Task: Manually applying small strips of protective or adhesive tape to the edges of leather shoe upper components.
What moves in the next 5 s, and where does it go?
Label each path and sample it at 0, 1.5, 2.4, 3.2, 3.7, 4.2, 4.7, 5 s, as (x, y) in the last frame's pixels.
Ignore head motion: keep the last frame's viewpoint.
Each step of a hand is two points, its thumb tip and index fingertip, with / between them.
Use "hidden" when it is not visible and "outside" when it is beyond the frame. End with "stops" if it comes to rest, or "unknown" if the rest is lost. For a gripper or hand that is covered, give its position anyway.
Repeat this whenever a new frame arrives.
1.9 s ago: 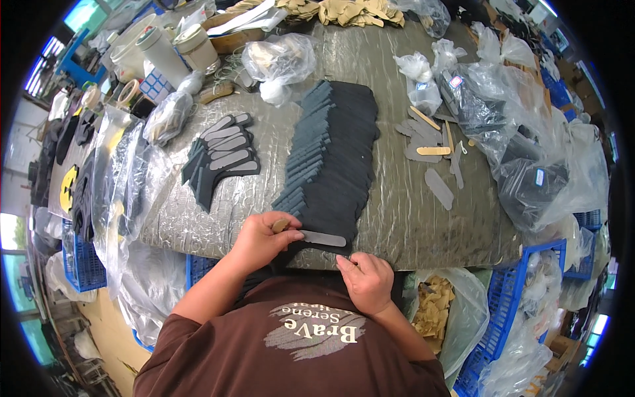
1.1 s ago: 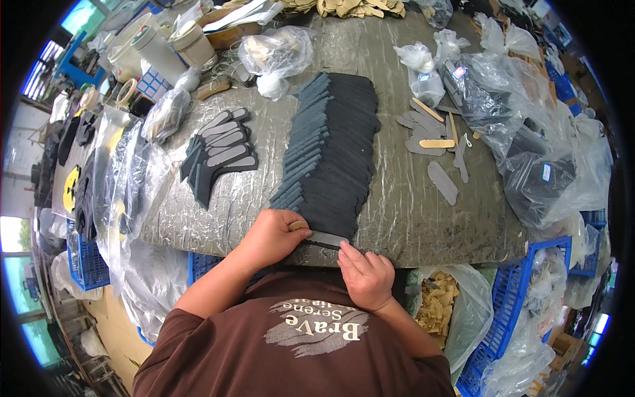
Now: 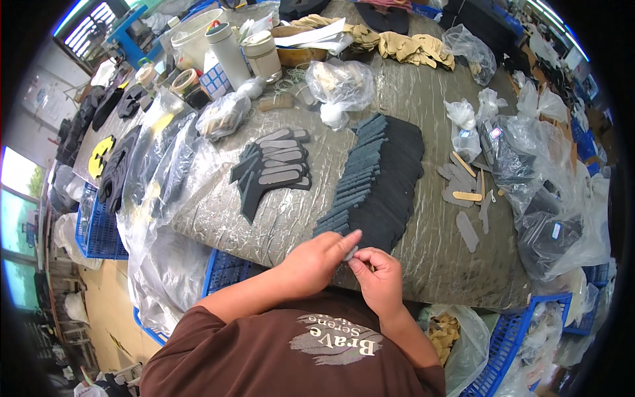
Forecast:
grey adhesive strip: (350, 254) (355, 259) (360, 259) (280, 180) stops
grey adhesive strip: hidden hidden hidden (355, 255) (358, 260) (359, 289) (357, 248) (362, 250)
dark leather shoe piece: hidden (338, 260) (345, 261) (260, 187) stops
left hand: (332, 261)/(355, 230) (332, 250)/(329, 250) (338, 251)/(335, 246) (334, 262)/(357, 231) (340, 269)/(363, 237) (348, 274)/(355, 267) (331, 240)/(330, 238) (339, 242)/(336, 241)
right hand: (349, 260)/(350, 261) (380, 281)/(383, 275) (370, 283)/(371, 278) (353, 261)/(353, 259) (354, 264)/(355, 267) (363, 268)/(362, 271) (385, 270)/(387, 267) (371, 273)/(372, 265)

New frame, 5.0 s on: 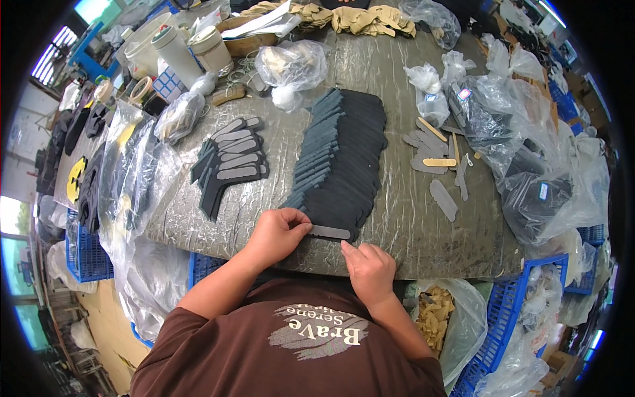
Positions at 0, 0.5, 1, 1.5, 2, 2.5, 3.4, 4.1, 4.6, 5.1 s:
grey adhesive strip: (328, 232) (330, 231) (325, 229) (245, 177) (238, 164) stops
small bunch of grey strips: (443, 199) (443, 199) (443, 199) (443, 199) (443, 198) (345, 210) hidden hidden hidden hidden
dark leather shoe piece: (312, 236) (314, 236) (311, 233) (238, 183) (218, 172) stops
left hand: (306, 227)/(304, 226) (308, 227)/(305, 224) (300, 219)/(297, 216) (238, 186)/(232, 156) (225, 179)/(218, 155) (335, 210)/(345, 189) (320, 286)/(333, 218) (321, 286)/(333, 221) (318, 261)/(336, 231) (309, 247)/(309, 243)
right hand: (346, 254)/(345, 246) (346, 253)/(345, 248) (351, 256)/(352, 251) (434, 320)/(435, 319) (447, 205)/(459, 195) (350, 236)/(359, 235) (325, 248)/(325, 247) (321, 251)/(319, 253) (324, 251)/(323, 251) (370, 233)/(369, 233)

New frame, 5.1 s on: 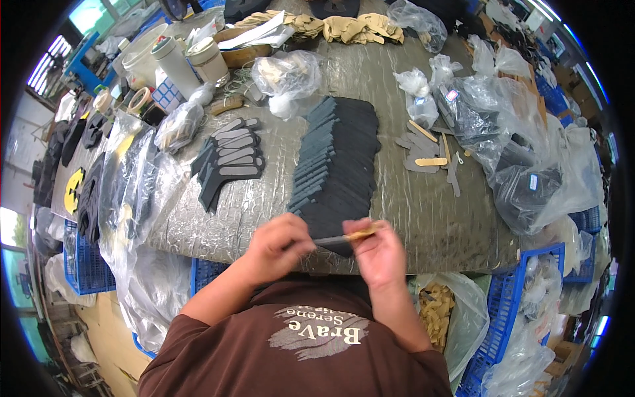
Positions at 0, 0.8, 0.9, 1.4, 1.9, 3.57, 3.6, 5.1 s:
grey adhesive strip: (330, 240) (330, 243) (330, 243) (330, 242) (271, 198) (235, 179) stops
grey adhesive strip: hidden hidden hidden hidden hidden (318, 232) (315, 230) (303, 236)
dark leather shoe piece: (325, 248) (325, 248) (321, 240) (320, 241) (246, 209) (218, 191) stops
left hand: (311, 248)/(311, 244) (312, 235)/(308, 233) (311, 235)/(308, 233) (309, 236)/(305, 231) (247, 204)/(240, 203) (292, 230)/(291, 228) (292, 229)/(291, 228) (274, 231)/(271, 228)
right hand: (368, 233)/(367, 232) (346, 267)/(343, 259) (346, 267)/(343, 259) (345, 267)/(343, 260) (340, 254)/(341, 242) (394, 232)/(394, 230) (389, 238)/(390, 235) (336, 267)/(338, 258)

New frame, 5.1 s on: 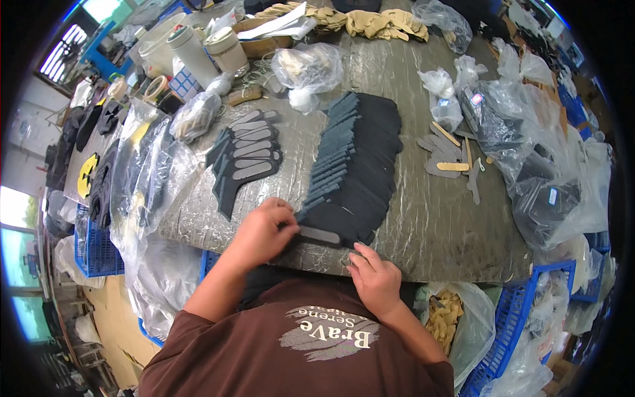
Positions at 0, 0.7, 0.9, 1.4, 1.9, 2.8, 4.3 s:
grey adhesive strip: (319, 234) (248, 175) stops
grey adhesive strip: hidden hidden hidden hidden hidden (331, 253) (334, 239)
dark leather shoe piece: (300, 239) (227, 184) stops
left hand: (289, 227)/(286, 223) (352, 290)/(356, 222) (350, 291)/(355, 222) (344, 299)/(353, 222) (347, 300)/(356, 225) (336, 270)/(349, 226) (313, 235)/(310, 237)
right hand: (350, 268)/(352, 258) (333, 256)/(329, 251) (332, 259)/(330, 256) (328, 258)/(326, 258) (329, 258)/(327, 260) (333, 259)/(333, 259) (356, 264)/(350, 253)

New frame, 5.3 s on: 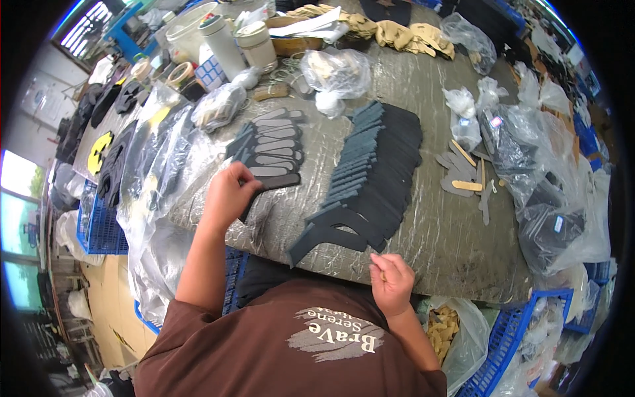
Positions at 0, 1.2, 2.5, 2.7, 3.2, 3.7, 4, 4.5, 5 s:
grey adhesive strip: (278, 181) (265, 178) (265, 178) (265, 178) (265, 178) (265, 178) (265, 178) hidden hidden
grey adhesive strip: hidden hidden (350, 258) (335, 225) (342, 238) (342, 237) (338, 237) (269, 184) (269, 184)
dark leather shoe piece: (256, 192) (244, 184) (244, 184) (244, 184) (244, 184) (244, 184) (244, 184) hidden hidden
dark leather shoe piece: (321, 235) (321, 235) (321, 235) (321, 235) (324, 241) (326, 241) (321, 240) (247, 191) (247, 191)
dark leather shoe piece: hidden hidden hidden hidden hidden hidden hidden (328, 233) (363, 239)
left hand: (257, 188)/(252, 186) (358, 309)/(374, 243) (336, 262)/(338, 258) (312, 225)/(310, 225) (322, 232)/(318, 231) (324, 232)/(320, 229) (314, 227)/(310, 223) (321, 244)/(312, 198) (356, 300)/(371, 233)
right hand: (369, 267)/(372, 259) (341, 266)/(337, 266) (382, 253)/(378, 246) (409, 252)/(411, 249) (355, 265)/(354, 255) (358, 264)/(355, 255) (358, 262)/(361, 251) (346, 254)/(345, 246) (340, 261)/(336, 259)

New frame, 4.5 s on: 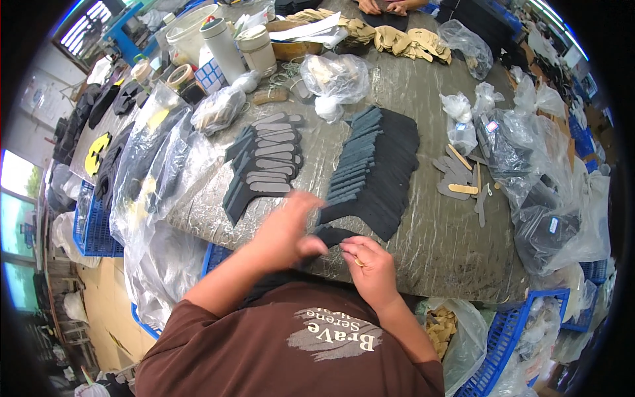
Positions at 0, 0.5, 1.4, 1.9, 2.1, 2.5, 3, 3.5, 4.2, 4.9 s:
grey adhesive strip: hidden hidden (337, 266) (352, 275) (356, 282) (351, 233) (356, 239) (355, 238) (266, 185) (266, 185)
dark leather shoe piece: (330, 236) (366, 243) (366, 243) (366, 243) (366, 243) (366, 243) (342, 239) (343, 241) (245, 195) (245, 195)
left hand: (322, 247)/(314, 201) (356, 302)/(372, 237) (342, 234)/(359, 238) (344, 240)/(348, 239) (347, 268)/(354, 258) (330, 227)/(325, 229) (334, 232)/(329, 231) (333, 231)/(329, 227) (351, 284)/(356, 225) (341, 232)/(355, 233)
right hand: (346, 257)/(345, 249) (340, 264)/(337, 262) (337, 271)/(341, 267) (357, 257)/(354, 257) (355, 260)/(352, 259) (376, 261)/(377, 255) (365, 265)/(364, 257) (366, 264)/(366, 257) (334, 266)/(336, 259) (351, 262)/(350, 262)

